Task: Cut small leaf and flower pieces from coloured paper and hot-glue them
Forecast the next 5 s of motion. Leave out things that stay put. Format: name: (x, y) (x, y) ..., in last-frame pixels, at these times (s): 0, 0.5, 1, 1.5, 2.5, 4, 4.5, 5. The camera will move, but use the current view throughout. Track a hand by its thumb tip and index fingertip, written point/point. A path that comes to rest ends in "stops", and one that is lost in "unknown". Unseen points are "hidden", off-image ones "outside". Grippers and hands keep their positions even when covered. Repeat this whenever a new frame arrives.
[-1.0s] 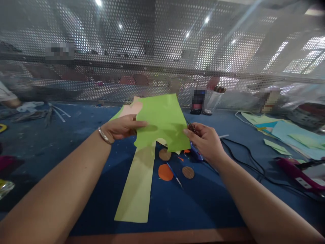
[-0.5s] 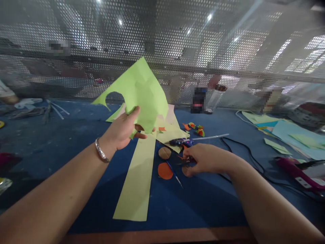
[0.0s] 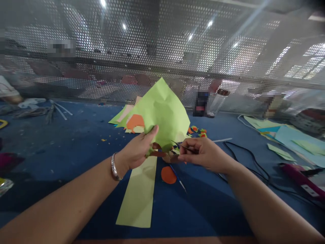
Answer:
light green paper sheet: (161, 114) (167, 120) (167, 124) (165, 115) (164, 110) (169, 108) (167, 112) (146, 104)
small metal scissors: (183, 147) (185, 141) (183, 145) (184, 141) (187, 139) (188, 138) (186, 140) (185, 135)
brown cardboard disc: (174, 157) (175, 152) (175, 157) (172, 149) (173, 146) (173, 148) (172, 148) (162, 136)
left hand: (162, 126)/(169, 131) (170, 133)/(175, 143) (177, 151)/(176, 157) (174, 150)/(176, 150) (175, 139)/(177, 144) (173, 141)/(171, 150) (174, 142)/(176, 146) (167, 134)/(164, 131)
right hand: (178, 158)/(184, 158) (178, 150)/(183, 152) (177, 154)/(182, 154) (175, 151)/(182, 150) (178, 146)/(183, 150) (177, 147)/(182, 150) (176, 148)/(188, 153) (182, 136)/(180, 146)

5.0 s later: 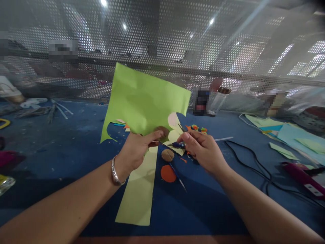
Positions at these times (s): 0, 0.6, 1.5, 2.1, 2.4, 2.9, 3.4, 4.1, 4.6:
light green paper sheet: (145, 102) (146, 116) (149, 106) (147, 93) (154, 90) (165, 93) (159, 99) (168, 116) (161, 128)
small metal scissors: (184, 133) (180, 137) (181, 136) (179, 137) (180, 139) (179, 138) (179, 136) (184, 138) (183, 140)
brown cardboard disc: (161, 134) (168, 137) (170, 139) (167, 138) stops
left hand: (166, 131)/(163, 129) (171, 135)/(169, 132) (175, 135)/(171, 145) (173, 137)/(171, 134) (172, 138)/(172, 136) (171, 139)/(169, 142) (172, 136)/(167, 138) (174, 141)/(173, 139) (173, 139)/(172, 138)
right hand: (181, 134)/(179, 144) (178, 136)/(178, 150) (180, 136)/(183, 152) (177, 138)/(185, 154) (176, 140)/(184, 154) (176, 138)/(182, 152) (178, 138)/(182, 151) (173, 146)/(177, 139) (173, 146)/(176, 141)

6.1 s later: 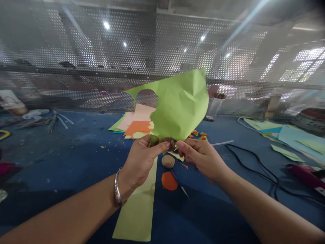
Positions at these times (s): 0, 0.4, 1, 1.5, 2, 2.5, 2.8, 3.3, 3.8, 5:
light green paper sheet: (175, 105) (180, 114) (161, 126) (169, 140) (165, 126) (174, 130) (174, 130) (169, 132) (166, 129) (184, 126)
brown cardboard disc: (168, 144) (162, 142) (164, 140) (164, 140) (166, 142) (169, 146) stops
left hand: (175, 143)/(172, 140) (168, 139)/(165, 138) (169, 138)/(166, 136) (170, 139)/(166, 136) (172, 140)/(165, 137) (177, 148)/(173, 142) (176, 147)/(172, 145) (173, 145)/(169, 144) (174, 144)/(172, 141) (173, 147)/(172, 146)
right hand: (177, 141)/(183, 158) (176, 141)/(181, 158) (177, 140)/(182, 157) (178, 139)/(183, 157) (178, 139)/(183, 158) (177, 140)/(183, 158) (176, 141)/(183, 157) (177, 143)/(185, 159) (177, 144)/(187, 158) (177, 145)/(192, 157)

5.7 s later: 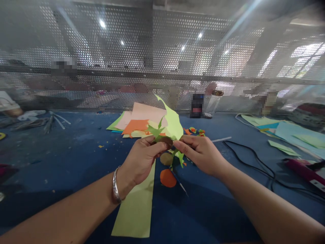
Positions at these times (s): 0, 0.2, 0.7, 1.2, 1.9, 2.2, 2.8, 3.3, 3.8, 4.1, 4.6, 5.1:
light green paper sheet: (173, 125) (171, 127) (166, 134) (166, 135) (170, 134) (169, 134) (169, 132) (168, 130) (166, 131) stops
brown cardboard disc: (166, 143) (166, 143) (165, 145) (164, 144) (162, 139) (160, 139) (159, 138) (167, 145) stops
left hand: (172, 145)/(172, 144) (172, 145)/(172, 144) (170, 146)/(174, 143) (170, 145)/(171, 145) (168, 137)/(170, 139) (166, 137)/(168, 140) (164, 136)/(165, 138) (174, 143)/(174, 146) (174, 144)/(175, 146) (173, 143)/(176, 144) stops
right hand: (174, 142)/(189, 154) (174, 143)/(189, 155) (174, 144)/(187, 156) (174, 142)/(185, 151) (176, 136)/(175, 150) (175, 136)/(176, 153) (174, 136)/(176, 154) (174, 136)/(180, 155) (175, 135)/(181, 154) (175, 137)/(181, 154) (175, 139)/(184, 155) (176, 140)/(184, 155)

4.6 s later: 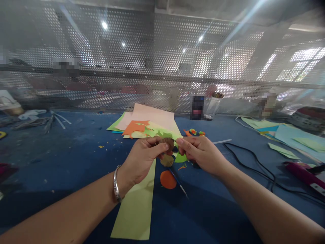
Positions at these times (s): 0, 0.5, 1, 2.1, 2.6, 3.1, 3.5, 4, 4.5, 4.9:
light green paper sheet: (166, 132) (164, 132) (163, 132) (163, 134) (163, 134) (163, 135) (162, 135) (160, 136) (158, 138) (156, 139)
left hand: (172, 145)/(174, 148) (172, 145)/(174, 146) (172, 146)/(174, 147) (172, 146)/(174, 149) (171, 147)/(173, 150) (172, 147)/(174, 149) (171, 147)/(174, 149) (169, 149)/(173, 152) (170, 152)/(173, 154) (172, 153)/(172, 156)

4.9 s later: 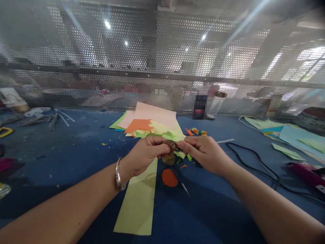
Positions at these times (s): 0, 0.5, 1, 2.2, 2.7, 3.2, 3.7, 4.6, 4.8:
light green paper sheet: (158, 136) (157, 137) (156, 139) (155, 135) (143, 131) (134, 128) (132, 130) stops
small metal scissors: (176, 143) (176, 143) (177, 143) (183, 136) (179, 144) (179, 161) (177, 166) (183, 158) (189, 159)
brown cardboard disc: (170, 146) (169, 147) (170, 150) (172, 173) (172, 173) (172, 173) (174, 173) (183, 164) (184, 167)
left hand: (174, 151)/(174, 153) (174, 152)/(175, 154) (173, 155)/(174, 158) (159, 133)/(156, 140) unknown
right hand: (178, 143)/(191, 155) (178, 144)/(192, 156) (178, 142)/(191, 156) (180, 138)/(189, 150) (175, 146)/(189, 155) (171, 165)/(187, 169) (177, 175)/(184, 172) (186, 165)/(194, 167) (185, 170)/(193, 171)

